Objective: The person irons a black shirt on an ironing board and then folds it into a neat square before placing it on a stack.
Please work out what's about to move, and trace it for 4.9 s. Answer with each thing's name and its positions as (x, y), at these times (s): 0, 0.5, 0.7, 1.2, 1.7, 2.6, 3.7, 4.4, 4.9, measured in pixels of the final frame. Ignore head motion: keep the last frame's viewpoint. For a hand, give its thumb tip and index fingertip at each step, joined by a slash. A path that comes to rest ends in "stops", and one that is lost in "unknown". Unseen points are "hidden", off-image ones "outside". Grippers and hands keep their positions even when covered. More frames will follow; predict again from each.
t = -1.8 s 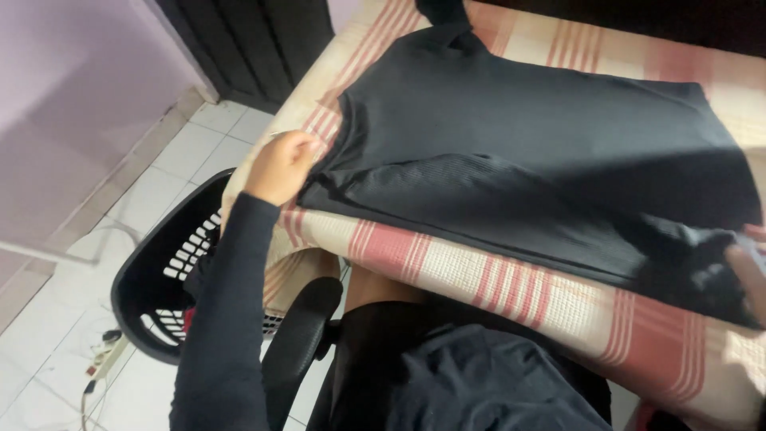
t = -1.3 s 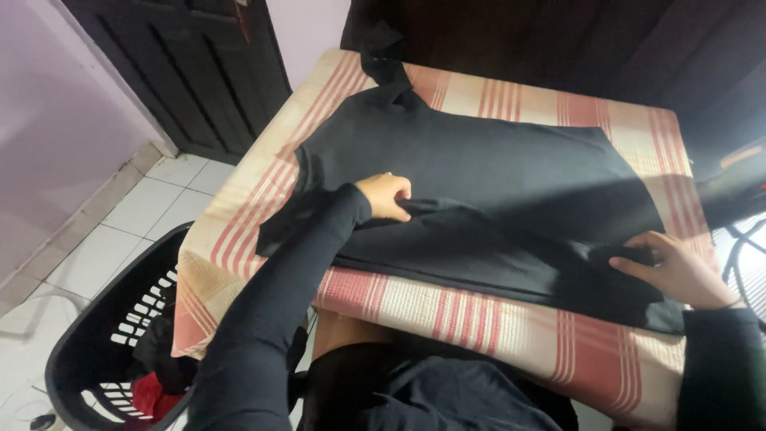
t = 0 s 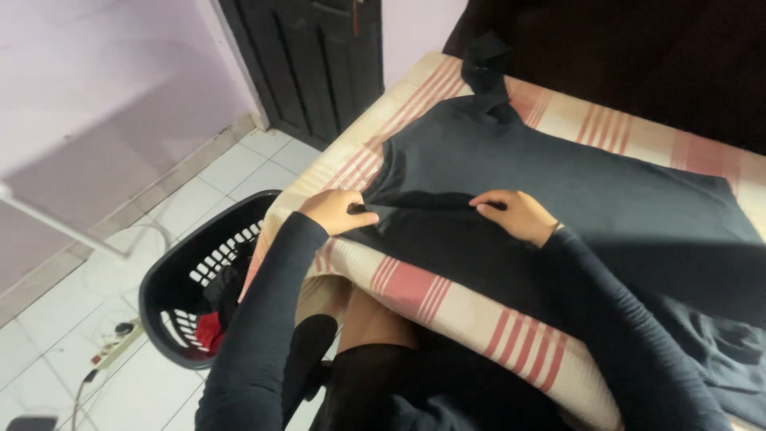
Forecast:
black long-sleeved shirt: (539, 221) (541, 223) (535, 222) (564, 228) (575, 236) (562, 234) (558, 236) (553, 254) (553, 244)
left hand: (379, 219)/(357, 216) (365, 202)/(357, 195) (350, 194)/(343, 188) (380, 216)/(392, 203) (383, 217)/(393, 218) (416, 138)/(404, 127) (489, 81)/(488, 52) (458, 227)/(441, 194) (418, 155)/(423, 142)
right hand: (477, 205)/(472, 202) (486, 200)/(490, 200) (514, 191)/(516, 190) outside (750, 348)/outside (732, 270)/(737, 258) (742, 181)/(736, 190) (729, 321)/(722, 280) outside/(764, 276)

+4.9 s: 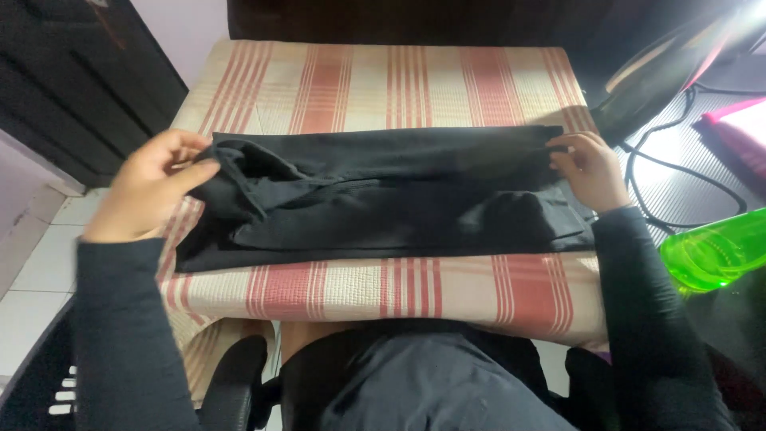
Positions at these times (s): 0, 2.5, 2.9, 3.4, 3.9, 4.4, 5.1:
black long-sleeved shirt: (395, 194) (384, 179) (384, 191) (398, 201) (408, 201) stops
left hand: (214, 166)/(215, 150) (337, 169)/(336, 171) (322, 167)/(322, 173) (176, 135)/(178, 137) (217, 128)/(207, 134) (190, 133)/(191, 141) (221, 206)/(211, 222)
right hand: (557, 155)/(551, 145) (507, 182)/(508, 155) (534, 189)/(530, 179) unknown

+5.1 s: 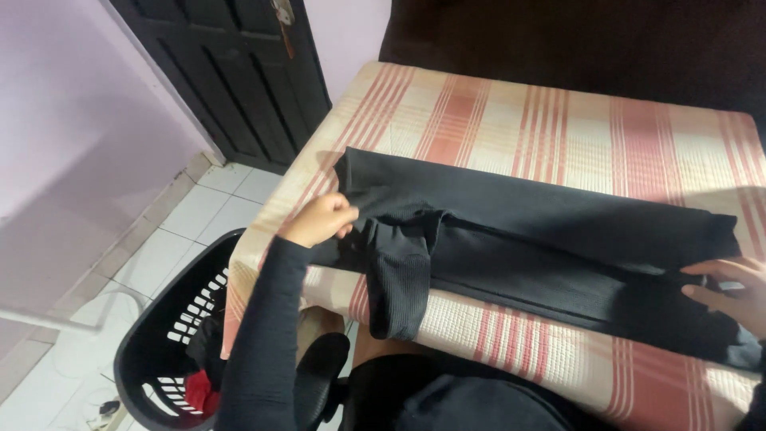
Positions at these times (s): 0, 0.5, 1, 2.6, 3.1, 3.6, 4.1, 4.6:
black long-sleeved shirt: (521, 249) (527, 244) (522, 245) (530, 252) (531, 251) (533, 268) (534, 248) (516, 242)
left hand: (354, 212)/(344, 224) (359, 179)/(341, 160) (384, 160)/(381, 146) (374, 188)/(371, 193) (370, 194)/(373, 189) (374, 191)/(373, 187) (419, 172)/(421, 190) (413, 166)/(407, 174)
right hand: (685, 287)/(686, 269) (689, 288)/(685, 279) (658, 243)/(681, 217) unknown

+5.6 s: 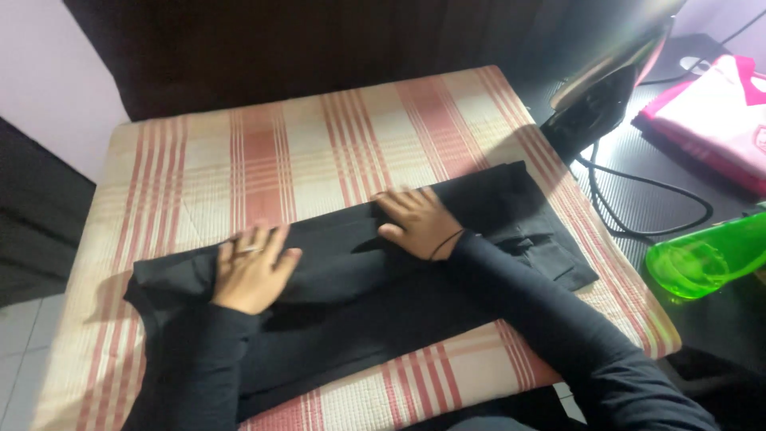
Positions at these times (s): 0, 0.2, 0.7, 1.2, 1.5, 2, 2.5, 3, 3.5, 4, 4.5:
black long-sleeved shirt: (359, 287) (357, 290) (361, 295) (350, 291) (349, 300) (313, 291) (259, 298) (250, 326) (267, 329) (260, 341) (372, 168)
left hand: (294, 252)/(282, 227) (218, 251)/(198, 235) (276, 241)/(244, 215) (531, 216)/(494, 195) (517, 190)/(496, 182) (328, 210)/(346, 206) (142, 251)/(157, 243) (110, 310)/(86, 297) (151, 303)/(114, 294) (353, 222)/(338, 217) (283, 22)/(272, 13)
right hand: (382, 227)/(380, 194) (462, 189)/(476, 164) (535, 190)/(556, 196) (543, 215)/(548, 209) (528, 190)/(522, 193) (323, 274)/(295, 243) (128, 346)/(117, 305) (142, 350)/(143, 291) (343, 320)/(358, 260) (386, 382)/(379, 352) (494, 116)/(487, 92)

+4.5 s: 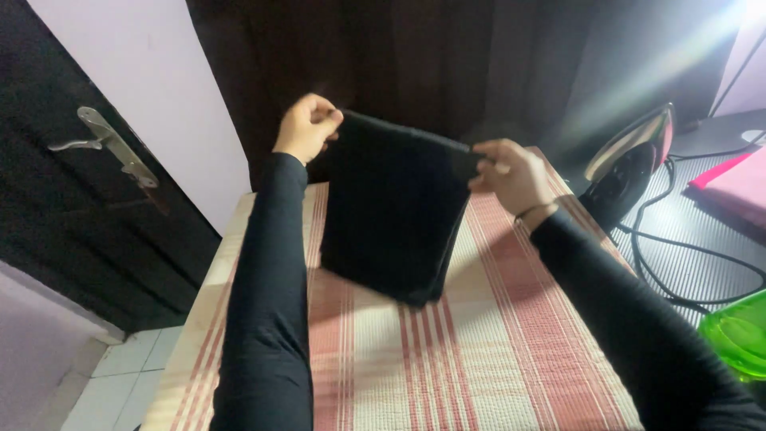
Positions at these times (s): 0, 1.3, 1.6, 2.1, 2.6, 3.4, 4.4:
black long-sleeved shirt: (393, 206) (466, 286) (469, 285) (475, 283) (469, 278) (460, 275) (451, 279)
black and silver iron: (627, 170) (627, 170) (627, 170) (627, 170) (627, 170) (612, 161) (453, 232)
left hand: (341, 119)/(336, 114) (466, 277)/(456, 252) (431, 233)/(418, 220) (454, 227)/(445, 223) (457, 222)/(451, 222) (398, 211)/(391, 217) (372, 199)/(371, 204)
right hand: (480, 169)/(474, 154) (476, 270)/(471, 243) (467, 241)/(461, 220) (460, 221)/(463, 218) (464, 221)/(470, 214) (598, 170)/(627, 177) (432, 218)/(454, 209)

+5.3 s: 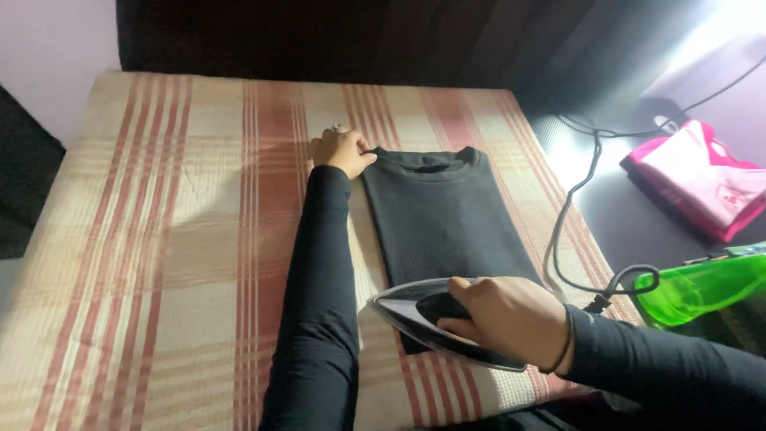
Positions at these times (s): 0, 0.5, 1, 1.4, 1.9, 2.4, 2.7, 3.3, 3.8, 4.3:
black long-sleeved shirt: (445, 239) (447, 241) (461, 245) (451, 247) (451, 247) (451, 247) (451, 247) (455, 244) (432, 239) (450, 285)
black and silver iron: (452, 321) (493, 294) (513, 222) (516, 224) (514, 308) (606, 123) stops
left hand: (374, 156)/(365, 154) (374, 156)/(366, 153) (407, 148)/(405, 136) (470, 186)/(473, 172) (461, 159)/(466, 157) (553, 247)/(533, 218) (546, 251)/(532, 221) (450, 268)/(419, 230) (398, 277)/(356, 262) (401, 264)/(402, 264)
right hand: (439, 322)/(468, 300) (489, 282)/(512, 274) (510, 187)/(535, 200) (515, 189)/(536, 201) (528, 305)/(547, 288) (633, 118)/(630, 131) (621, 124)/(616, 132) (524, 250)/(533, 245) (504, 246)/(509, 251) (588, 291)/(571, 291)

